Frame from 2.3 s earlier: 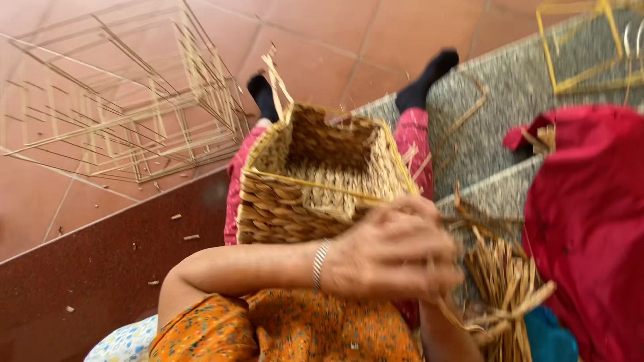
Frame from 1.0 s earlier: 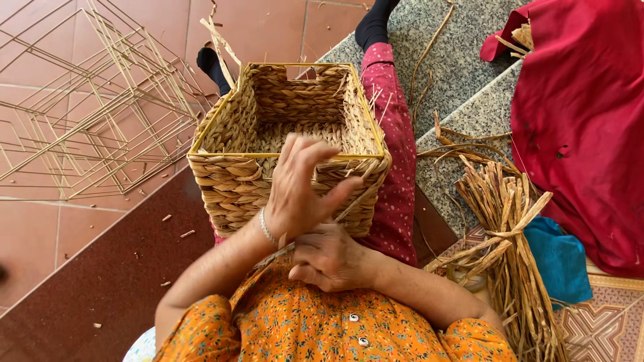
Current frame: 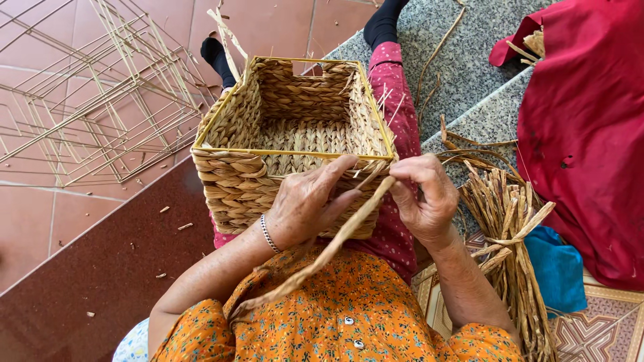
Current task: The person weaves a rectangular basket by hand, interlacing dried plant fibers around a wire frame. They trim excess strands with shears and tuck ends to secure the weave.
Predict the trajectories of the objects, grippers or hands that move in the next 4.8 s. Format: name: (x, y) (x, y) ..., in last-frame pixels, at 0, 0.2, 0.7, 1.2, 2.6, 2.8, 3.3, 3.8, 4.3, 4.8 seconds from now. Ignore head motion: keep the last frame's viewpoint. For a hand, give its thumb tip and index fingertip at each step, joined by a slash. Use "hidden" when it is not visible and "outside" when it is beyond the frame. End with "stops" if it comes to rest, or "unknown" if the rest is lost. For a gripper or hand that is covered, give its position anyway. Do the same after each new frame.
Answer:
woven rectangular basket: (294, 147) (296, 148) (298, 146) (296, 145) (301, 145) (306, 143) (309, 142) (311, 145) (312, 146) (319, 145)
long thick dried fiber strand: (322, 256) (317, 249) (259, 197) (228, 171) (244, 195) (249, 195) (243, 204) (268, 207) (279, 207) (279, 200)
thin dried fiber strand: (367, 179) (264, 266) (283, 269) (332, 238) (360, 195) (362, 175) (358, 203) (368, 206) (334, 163) (337, 161)
left hand: (351, 194)/(353, 159) (358, 194)/(362, 170) (365, 204)/(367, 181) (316, 177)/(322, 159) (344, 192)/(336, 167) (357, 192)/(350, 181) (345, 194)/(340, 185) (365, 175)/(378, 173) (298, 131)/(286, 138) (309, 126)/(334, 107)
right hand: (387, 183)/(398, 174) (393, 170)/(399, 166) (373, 164)/(377, 160) (357, 172)/(367, 169) (375, 176)/(370, 165) (376, 179)/(368, 166) (378, 186)/(367, 169) (372, 186)/(365, 171) (372, 193)/(383, 179) (397, 179)/(396, 157)

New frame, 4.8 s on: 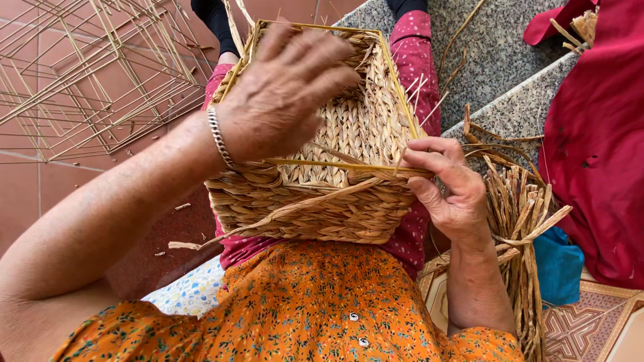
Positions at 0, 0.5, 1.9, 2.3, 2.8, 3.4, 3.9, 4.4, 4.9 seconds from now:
woven rectangular basket: (320, 136) (310, 137) (304, 128) (303, 134) (302, 134) (303, 132) (302, 134) (306, 134) (310, 138)
long thick dried fiber strand: (282, 212) (282, 212) (282, 212) (204, 191) (174, 206) (327, 179) (354, 148) (331, 161) (312, 173)
thin dried fiber strand: (340, 156) (342, 170) (368, 210) (368, 178) (373, 183) (367, 193) (363, 200) (367, 200) hidden
left hand: (310, 112)/(341, 90) (326, 169)/(322, 163) (367, 295)/(353, 260) (315, 195)/(316, 186) (299, 193)/(305, 186) (322, 153)/(323, 141) (336, 169)/(380, 105) unknown
right hand: (407, 183)/(408, 157) (387, 193)/(403, 181) (361, 201)/(356, 208) (378, 181)/(414, 207) (388, 187)/(421, 211) (372, 209)/(388, 225) (363, 217)/(380, 225) (367, 220)/(386, 223) (373, 200)/(374, 185)

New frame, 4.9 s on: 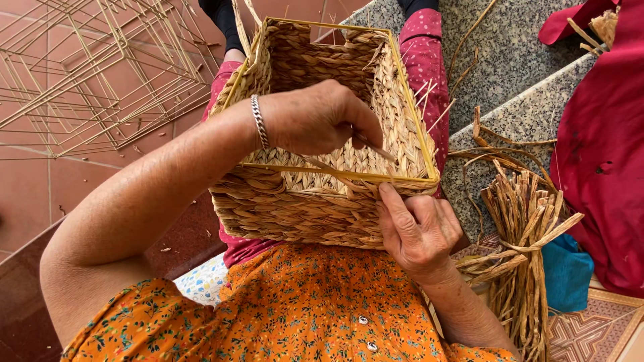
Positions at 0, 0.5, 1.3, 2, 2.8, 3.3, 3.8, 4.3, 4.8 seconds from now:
woven rectangular basket: (324, 136) (324, 136) (325, 134) (321, 131) (321, 129) (321, 135) (311, 133) (327, 129) (326, 124)
long thick dried fiber strand: (327, 166) (342, 183) (338, 184) (405, 214) hidden hidden (450, 40) (170, 172) (214, 37)
thin dried fiber strand: hidden hidden hidden (382, 216) (382, 216) (382, 216) (401, 161) (399, 161) (404, 173)
left hand: (354, 137)/(383, 145) (369, 167)/(377, 170) (378, 172)/(392, 172) (357, 180)/(392, 120) (361, 151)/(369, 129) (365, 159)/(384, 136) (370, 156)/(359, 143) (363, 159)/(350, 157) (334, 130)/(305, 143)
right hand: (384, 199)/(386, 183) (382, 201)/(382, 187) (387, 201)/(398, 196) (441, 230)/(447, 227) outside unknown

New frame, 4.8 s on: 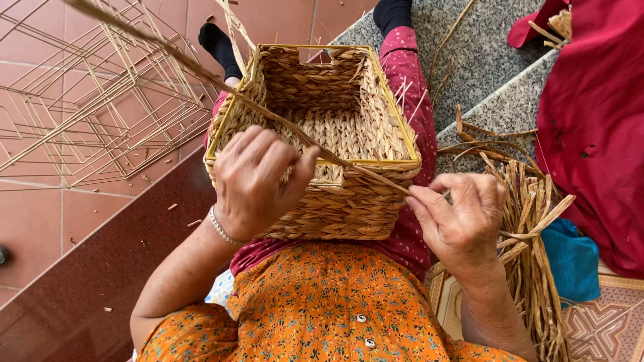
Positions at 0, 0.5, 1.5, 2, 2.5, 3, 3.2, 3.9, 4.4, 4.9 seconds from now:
long thick dried fiber strand: (216, 82) (266, 100) (248, 120) stops
thin dried fiber strand: (390, 183) (368, 201) (342, 208) (342, 214) (344, 218) (345, 212) (361, 168) (392, 164) (372, 197) (378, 201)
left hand: (320, 147)/(296, 161) (353, 164)/(351, 163) (354, 164)/(370, 170) (356, 178)/(371, 181) (359, 187)/(376, 185) (363, 184)/(370, 184) (353, 135)/(352, 140) (390, 156)/(386, 158) (377, 192)/(377, 193) (378, 202)/(383, 202)
right hand: (411, 199)/(417, 192) (384, 218)/(393, 211) (362, 209)/(366, 206) (368, 204)/(361, 205) (370, 210)/(367, 208) (364, 212)/(368, 207) (372, 209)/(383, 204) (382, 207)/(390, 196) (383, 207)/(384, 196) (382, 210)/(388, 202)

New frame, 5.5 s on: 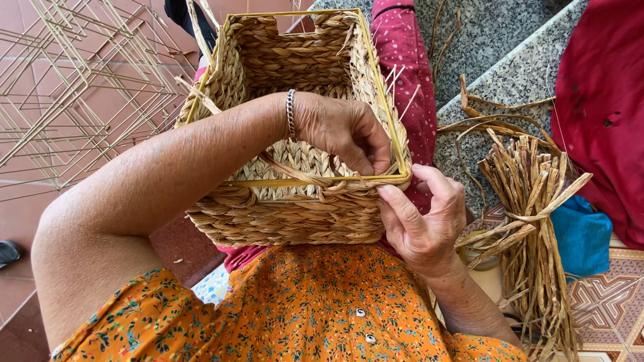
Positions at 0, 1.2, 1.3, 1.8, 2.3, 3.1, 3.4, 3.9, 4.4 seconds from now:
woven rectangular basket: (294, 133) (301, 134) (300, 133) (297, 134) (295, 135) (287, 131) (283, 130) (289, 129) (280, 128)
thin dried fiber strand: (372, 180) (377, 183) (378, 182) (379, 183) (399, 208) (415, 205) (382, 183) (439, 148) (420, 4)
left hand: (368, 182)/(376, 181) (378, 181)/(373, 179) (384, 178)/(375, 177) (375, 179)/(386, 174) (363, 158)/(385, 139) (337, 176)/(343, 166) (334, 185)/(339, 168) (339, 179)/(339, 170) (346, 174)/(340, 166)
right hand: (380, 196)/(384, 185) (385, 197)/(393, 193) (386, 198)/(392, 194) (381, 205)/(405, 191) (419, 218)/(425, 219) (399, 215)/(418, 169) (420, 186)/(404, 188) (456, 150)/(443, 157) (405, 185)/(416, 145)

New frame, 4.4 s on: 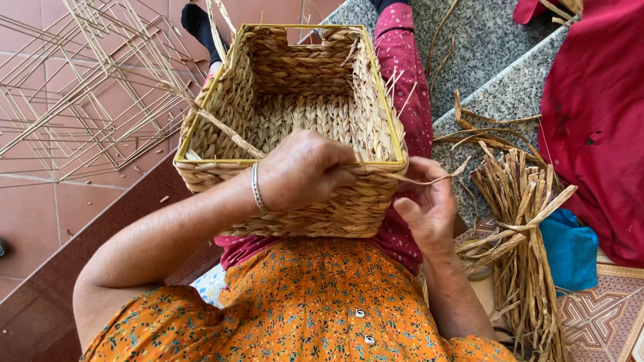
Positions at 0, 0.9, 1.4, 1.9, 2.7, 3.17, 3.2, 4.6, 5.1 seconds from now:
woven rectangular basket: (294, 134) (286, 94) hidden hidden (293, 11) (284, 79) (284, 79) (274, 112) (262, 112)
metal shears: hidden hidden (303, 174) (300, 193) (317, 179) (397, 101) (397, 102) (479, 84) (428, 82)
left hand: (352, 181)/(346, 173) (192, 105)/(164, 70) unknown
right hand: (406, 194)/(417, 159) (424, 56)/(414, 56) (350, 144)/(347, 144) (317, 195)/(313, 190) (318, 200)/(311, 171) (402, 143)/(428, 70) (401, 142)/(430, 67) (459, 103)/(478, 67) (429, 67)/(424, 72)

